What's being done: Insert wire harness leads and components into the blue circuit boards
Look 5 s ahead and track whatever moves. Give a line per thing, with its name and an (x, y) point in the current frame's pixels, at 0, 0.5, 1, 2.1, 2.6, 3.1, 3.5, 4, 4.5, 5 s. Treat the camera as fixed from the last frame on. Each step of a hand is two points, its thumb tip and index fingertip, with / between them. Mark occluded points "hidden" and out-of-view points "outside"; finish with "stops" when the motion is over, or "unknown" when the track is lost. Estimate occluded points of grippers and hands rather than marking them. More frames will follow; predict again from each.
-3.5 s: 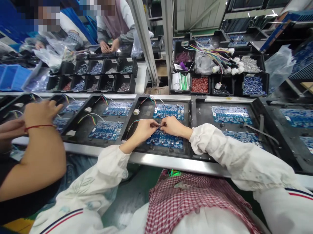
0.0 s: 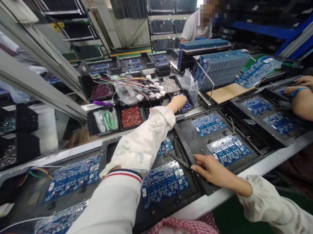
handful of small blue components: hidden (175, 88) (124, 178) (114, 185) (114, 183) (122, 191) (121, 183) (128, 189) (125, 199) (124, 200)
left hand: (184, 99)/(183, 100) (179, 86)/(181, 89) (136, 163)/(139, 169) (126, 181)/(129, 179) (125, 181)/(129, 175) (133, 176)/(135, 176) (133, 178)/(133, 178) (140, 177)/(142, 174) (137, 190)/(141, 186) (139, 200)/(139, 200)
right hand: (191, 166)/(197, 169) (178, 168)/(179, 161) (159, 164)/(164, 161) (137, 158)/(141, 158) (136, 160)/(141, 158) (142, 159)/(143, 160) (150, 155)/(147, 157) (152, 153)/(155, 153) (157, 151)/(160, 150) (156, 153)/(158, 152)

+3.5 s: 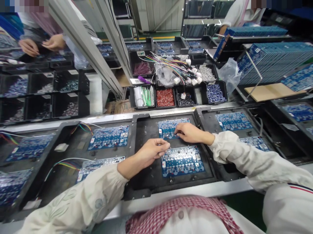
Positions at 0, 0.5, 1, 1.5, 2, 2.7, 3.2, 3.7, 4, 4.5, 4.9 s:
handful of small blue components: (160, 146) (164, 153) (162, 159) (163, 159) (153, 174) (161, 175) (163, 179) (174, 171) (172, 167) (179, 154) hidden
left hand: (172, 145)/(168, 147) (175, 146)/(176, 146) (173, 155)/(174, 154) (177, 162)/(174, 163) (167, 179)/(167, 173) (171, 176)/(166, 181) (175, 171)/(175, 174) (185, 168)/(179, 174) (182, 157)/(181, 163) (192, 145)/(189, 151) (218, 83)/(220, 82)
right hand: (178, 134)/(175, 135) (182, 132)/(184, 133) (185, 132)/(187, 132) (185, 133)/(186, 133) (177, 175)/(175, 174) (172, 175)/(170, 171) (186, 168)/(183, 167) (183, 174)/(183, 167) (195, 164)/(199, 166) (194, 167)/(197, 170) (193, 172)/(191, 168)

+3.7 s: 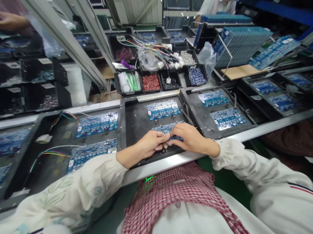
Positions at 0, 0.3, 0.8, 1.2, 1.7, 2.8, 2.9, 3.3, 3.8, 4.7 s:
handful of small blue components: (164, 140) (162, 138) (167, 127) hidden hidden hidden hidden hidden hidden hidden
multicolored wire harness with white connector: hidden hidden hidden hidden (151, 56) (138, 38) (138, 75) (137, 101) (129, 107) (131, 100)
left hand: (173, 135)/(168, 142) (170, 129)/(170, 134) (177, 117)/(176, 123) (196, 65)/(198, 64) (153, 65)/(151, 62) (144, 42)/(144, 41) (140, 63)/(135, 59) (138, 99)/(133, 97) (129, 100)/(127, 100) (132, 95)/(129, 96)
right hand: (172, 141)/(172, 138) (183, 136)/(186, 138) (182, 138)/(185, 141) (181, 141)/(180, 139) (160, 98)/(159, 100) (171, 83)/(169, 86) (166, 83)/(165, 87) (150, 112)/(154, 116) (147, 107)/(147, 108) (151, 118)/(155, 122)

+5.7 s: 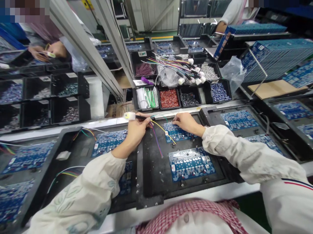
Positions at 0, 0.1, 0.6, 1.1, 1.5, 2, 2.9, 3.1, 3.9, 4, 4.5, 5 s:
left hand: (152, 119)/(148, 117) (152, 118)/(148, 117) (152, 118)/(149, 117) (153, 118)/(150, 117) (153, 118)/(150, 117) (154, 119)/(151, 118) (155, 119)/(153, 119) stops
right hand: (174, 124)/(176, 125) (171, 131)/(176, 133) (164, 127)/(166, 128) (163, 129)/(167, 129) (165, 132)/(167, 130) (162, 125)/(163, 125) (163, 125)/(164, 126) (163, 124)/(163, 125) (162, 127)/(163, 127) (162, 127)/(163, 127) (164, 124)/(164, 125) (164, 125)/(164, 125)

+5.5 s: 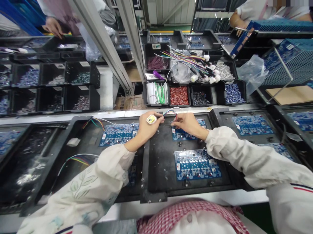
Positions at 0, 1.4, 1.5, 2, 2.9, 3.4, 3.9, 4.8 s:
multicolored wire harness with white connector: (164, 115) (168, 117) (168, 116) (163, 117) (151, 119) stops
multicolored wire harness with white connector: hidden hidden hidden (198, 59) (152, 153) (141, 150) (142, 150) (146, 149)
left hand: (163, 117)/(162, 117) (159, 127)/(160, 130) (160, 125)/(161, 127) (208, 67)/(206, 71) (156, 159)/(152, 149) (144, 154)/(138, 147) (144, 152)/(137, 147) (147, 152)/(141, 148)
right hand: (171, 126)/(174, 127) (183, 126)/(184, 122) (188, 122)/(189, 121) (175, 119)/(176, 120) (171, 168)/(172, 170) (162, 158)/(163, 159) (162, 165)/(163, 163) (160, 157)/(160, 158)

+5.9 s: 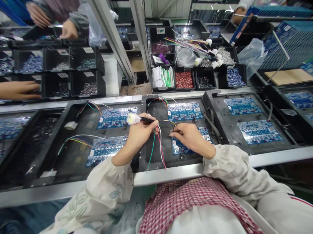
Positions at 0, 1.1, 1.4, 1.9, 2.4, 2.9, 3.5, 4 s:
multicolored wire harness with white connector: (157, 125) (158, 123) (158, 123) (158, 123) (159, 123) (160, 124) (161, 122) (165, 125)
left hand: (161, 122)/(155, 120) (160, 121)/(155, 120) (160, 121)/(155, 120) (160, 121)/(154, 120) (160, 121)/(155, 121) (160, 122)/(155, 122) (163, 125)/(159, 125) (154, 137)/(158, 141)
right hand: (170, 134)/(172, 136) (184, 129)/(184, 129) (184, 128)/(184, 129) (183, 129)/(184, 131) (170, 136)/(171, 137) (170, 141)/(173, 142) (170, 133)/(171, 135) (172, 132)/(173, 131)

